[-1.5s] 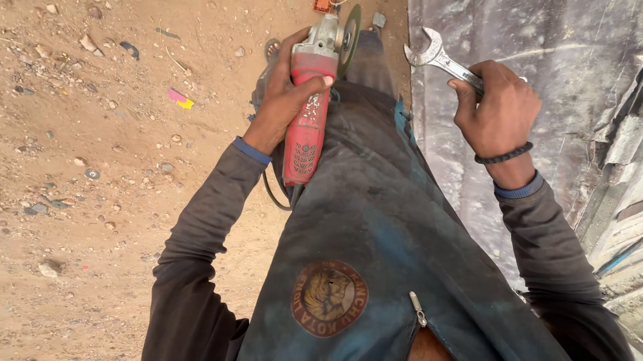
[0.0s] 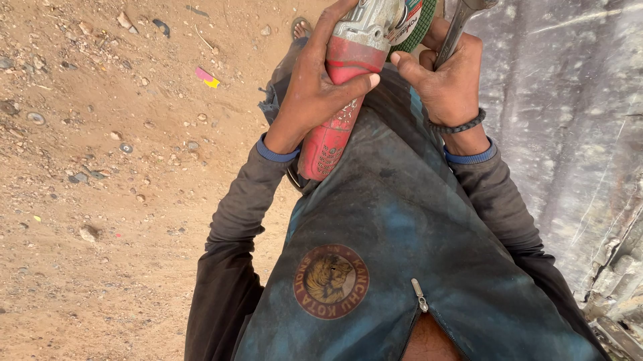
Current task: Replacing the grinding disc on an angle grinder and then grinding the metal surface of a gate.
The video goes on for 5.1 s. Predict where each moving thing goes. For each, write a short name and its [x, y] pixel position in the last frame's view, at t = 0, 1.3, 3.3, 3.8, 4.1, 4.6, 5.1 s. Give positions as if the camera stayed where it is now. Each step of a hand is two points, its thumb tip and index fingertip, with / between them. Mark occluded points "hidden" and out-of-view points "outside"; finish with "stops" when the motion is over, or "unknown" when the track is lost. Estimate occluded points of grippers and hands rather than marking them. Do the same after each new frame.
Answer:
red angle grinder with green disc: [347, 80] [345, 81] [320, 77] [351, 72] [508, 49] [527, 69] [569, 34]
left hand: [376, 82]/[352, 9] [368, 83]/[350, 10] [324, 58]/[330, 11] [366, 61]/outside [546, 50]/outside [539, 94]/outside [565, 67]/outside

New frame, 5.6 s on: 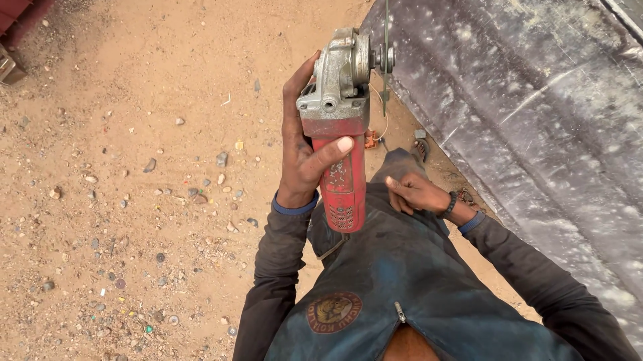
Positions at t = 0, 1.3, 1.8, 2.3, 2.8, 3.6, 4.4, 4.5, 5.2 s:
red angle grinder with green disc: [339, 132] [392, 97] [447, 173] [489, 129] [427, 130] [541, 210] outside outside outside
left hand: [346, 142]/[312, 59] [365, 67]/[390, 69] [445, 180]/[452, 86] [424, 144]/[429, 143] [389, 149]/[399, 150] [508, 218]/[497, 212] outside outside outside
right hand: [389, 179]/[401, 211] [419, 162]/[410, 186] [444, 223]/[400, 185] [484, 126]/[476, 116] [424, 118]/[420, 127] [549, 210]/[529, 192] outside outside outside

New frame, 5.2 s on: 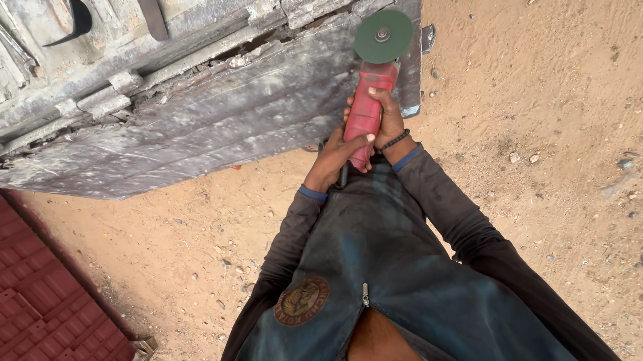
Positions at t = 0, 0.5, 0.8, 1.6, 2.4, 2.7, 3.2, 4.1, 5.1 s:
red angle grinder with green disc: [372, 95] [372, 94] [372, 93] [374, 98] [369, 101] [369, 96] [425, 123] [473, 153] [484, 176]
small flat gray metal piece: [370, 7] [370, 7] [370, 7] [370, 7] [370, 7] [370, 7] [370, 7] hidden [476, 116]
left hand: [368, 134]/[361, 124] [370, 133]/[363, 122] [369, 131]/[364, 122] [370, 132]/[361, 126] [366, 136]/[357, 129] [358, 137]/[348, 125] [347, 61]/[344, 57] unknown
right hand: [372, 91]/[358, 91] [373, 89]/[359, 89] [373, 88]/[357, 91] [374, 91]/[358, 93] [369, 94]/[354, 95] [369, 95]/[352, 95] [431, 120]/[413, 111] [485, 155]/[464, 140] [497, 178]/[480, 158]

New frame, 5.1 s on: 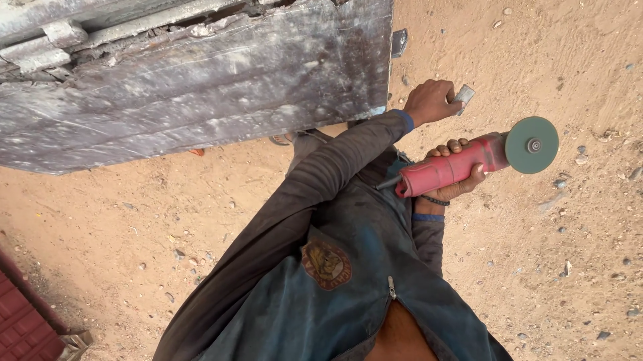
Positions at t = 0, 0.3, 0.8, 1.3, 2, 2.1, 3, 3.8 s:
red angle grinder with green disc: [467, 163] [466, 159] [366, 100] [323, 86] [321, 82] stops
left hand: [461, 106]/[447, 103] [453, 101]/[444, 98] [340, 136]/[338, 117] [309, 125]/[303, 107] [309, 123]/[306, 113] [309, 123]/[307, 112] [317, 125]/[314, 115] [315, 123]/[312, 114]
right hand: [480, 166]/[465, 144] [479, 162]/[464, 139] [367, 96]/[357, 87] [322, 79]/[311, 79] stops

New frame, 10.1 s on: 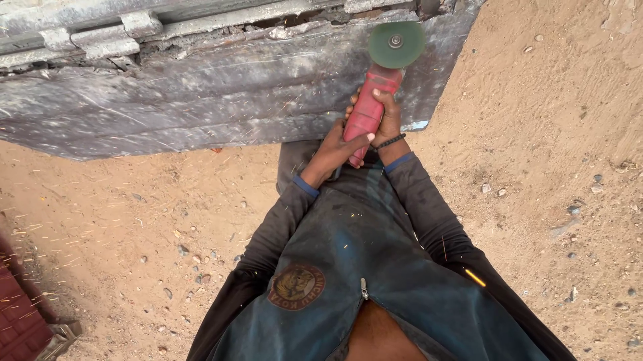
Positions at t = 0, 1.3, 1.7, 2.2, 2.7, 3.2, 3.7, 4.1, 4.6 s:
left hand: [370, 134]/[357, 125] [370, 134]/[354, 125] [371, 134]/[355, 125] [367, 132]/[352, 121] [365, 133]/[352, 120] [365, 128]/[351, 118] [363, 127]/[347, 115] [363, 125]/[347, 115] [362, 121]/[349, 114]
right hand: [376, 91]/[362, 90] [374, 92]/[360, 90] [377, 91]/[363, 91] [374, 90]/[360, 90] [374, 90]/[358, 89] [375, 85]/[358, 85] [370, 83]/[356, 84] stops

